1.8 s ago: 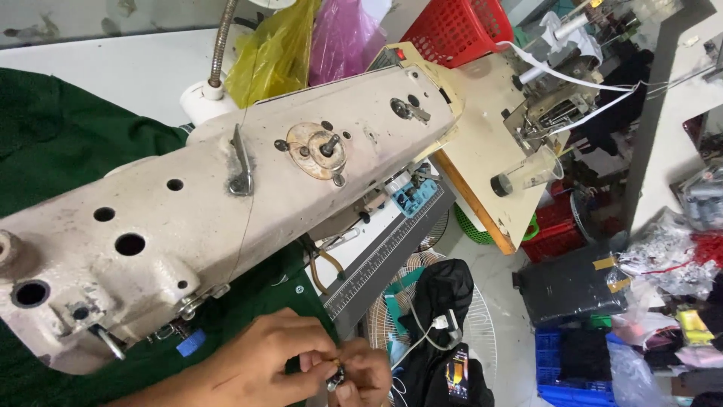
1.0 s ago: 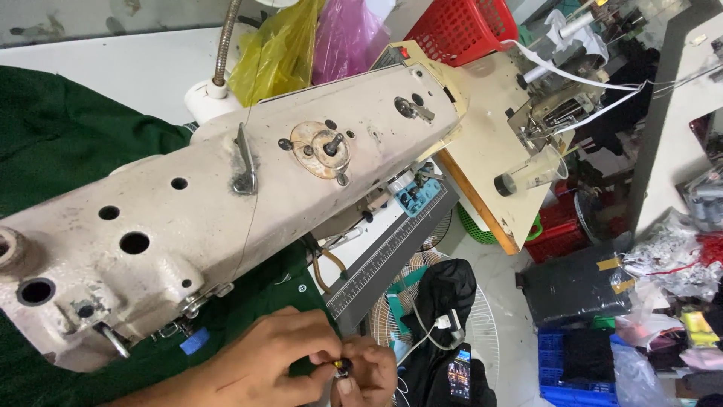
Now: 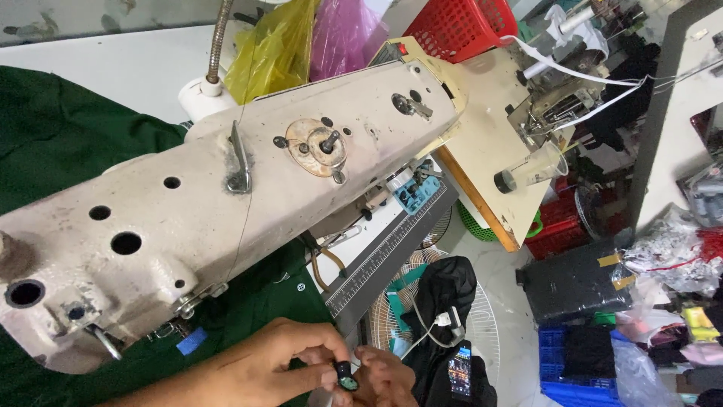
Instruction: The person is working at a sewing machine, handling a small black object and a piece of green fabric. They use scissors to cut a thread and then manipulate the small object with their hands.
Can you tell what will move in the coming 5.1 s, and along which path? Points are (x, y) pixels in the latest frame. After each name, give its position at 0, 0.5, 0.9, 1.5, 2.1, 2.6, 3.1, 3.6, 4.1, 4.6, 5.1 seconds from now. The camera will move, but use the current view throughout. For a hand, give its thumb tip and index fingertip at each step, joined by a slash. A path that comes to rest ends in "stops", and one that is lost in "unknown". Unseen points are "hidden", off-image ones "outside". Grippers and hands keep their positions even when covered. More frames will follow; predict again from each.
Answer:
right hand: (343, 388)/(380, 388) (339, 386)/(355, 374) (352, 377)/(353, 364) (348, 376)/(356, 369) (349, 376)/(349, 364) (345, 369)/(350, 365) stops

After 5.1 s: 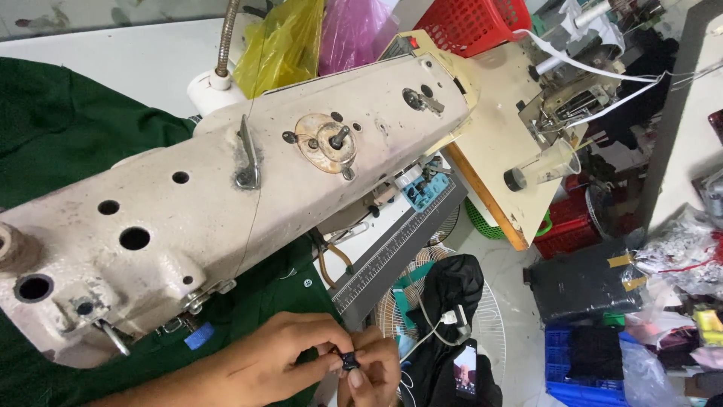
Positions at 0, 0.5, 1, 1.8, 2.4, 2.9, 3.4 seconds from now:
small black metal bobbin case: (350, 362) (350, 362) (351, 360) (350, 359) (350, 358) (350, 356) (351, 346)
left hand: (339, 360)/(350, 358) (339, 360)/(350, 359) (340, 360)/(350, 359) (340, 356)/(346, 358) (339, 354)/(348, 355) (342, 356)/(349, 357) (332, 351)/(348, 319)
right hand: (352, 366)/(358, 360) (354, 367)/(357, 360) (351, 364)/(358, 361) (353, 361)/(358, 359) (352, 361)/(358, 359) (352, 360)/(356, 358) (354, 350)/(359, 350)

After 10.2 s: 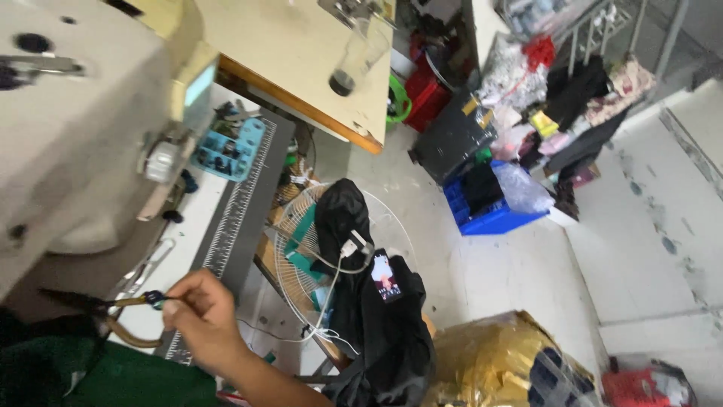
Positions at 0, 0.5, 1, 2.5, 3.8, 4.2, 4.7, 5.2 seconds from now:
small black metal bobbin case: (156, 300) (171, 294) (165, 304) (164, 304) (164, 307) (169, 308) (166, 313) (165, 312)
right hand: (167, 302)/(173, 298) (179, 298)/(189, 295) (166, 307)/(176, 311) (165, 308)/(176, 311) (167, 309)/(178, 311) (174, 306)/(185, 308) (168, 310)/(176, 314) (169, 308)/(178, 314)

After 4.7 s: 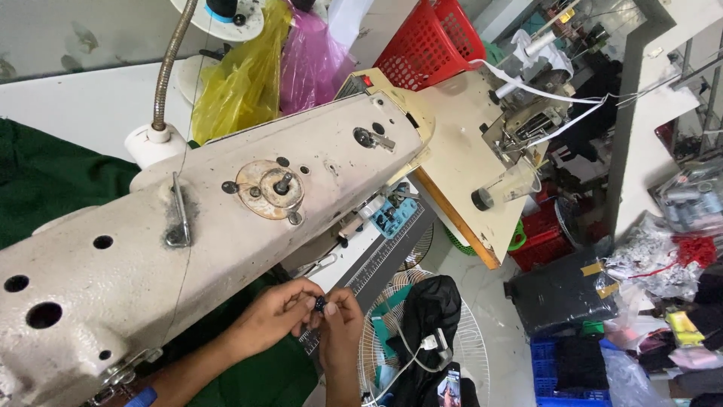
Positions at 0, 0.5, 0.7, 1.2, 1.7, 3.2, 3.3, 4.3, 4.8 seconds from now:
small yellow-handled screwdriver: hidden hidden hidden (312, 299) hidden hidden (293, 308) hidden hidden
left hand: (313, 302)/(322, 301) (312, 302)/(321, 303) (312, 301)/(321, 303) (310, 307)/(326, 299) (313, 314)/(316, 320) (298, 312)/(300, 317) (300, 316)/(303, 316) (286, 332)/(300, 333) (277, 339)/(282, 344)
right hand: (327, 302)/(324, 309) (327, 302)/(325, 309) (327, 301)/(325, 310) (327, 302)/(326, 309) (338, 300)/(331, 305) (310, 304)/(308, 295) (311, 304)/(310, 295) (304, 318)/(302, 317) (303, 319)/(300, 320)

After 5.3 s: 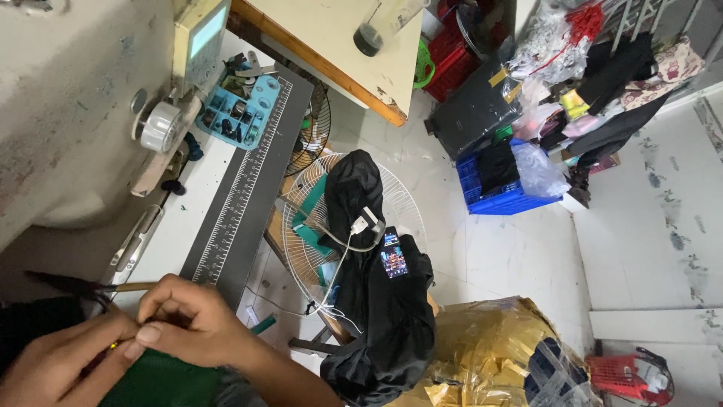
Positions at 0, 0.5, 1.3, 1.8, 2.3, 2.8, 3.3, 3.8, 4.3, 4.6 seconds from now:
small black metal bobbin case: hidden hidden (155, 308) (149, 301) (139, 306) (136, 317) (135, 316) (133, 321) (116, 302) (111, 296)
small yellow-handled screwdriver: (114, 345) (140, 324) (131, 317) (119, 321) (107, 325) (102, 329) (101, 325) (102, 324) (76, 320) (64, 309)
left hand: (141, 340)/(136, 359) (130, 344)/(137, 335) (141, 326)/(153, 298) (134, 326)/(151, 306) (127, 327)/(129, 331) (121, 325)/(122, 327) (120, 327)/(122, 325) (119, 316)/(118, 322) (94, 314)/(95, 321) (84, 301)/(79, 294)
right hand: (145, 328)/(142, 318) (169, 294)/(160, 291) (163, 299)/(154, 293) (152, 307)/(151, 292) (142, 319)/(139, 294) (139, 320)/(131, 306) (133, 331)/(132, 306) (131, 331)/(135, 316) (162, 332)/(159, 319) (189, 272)/(118, 272)

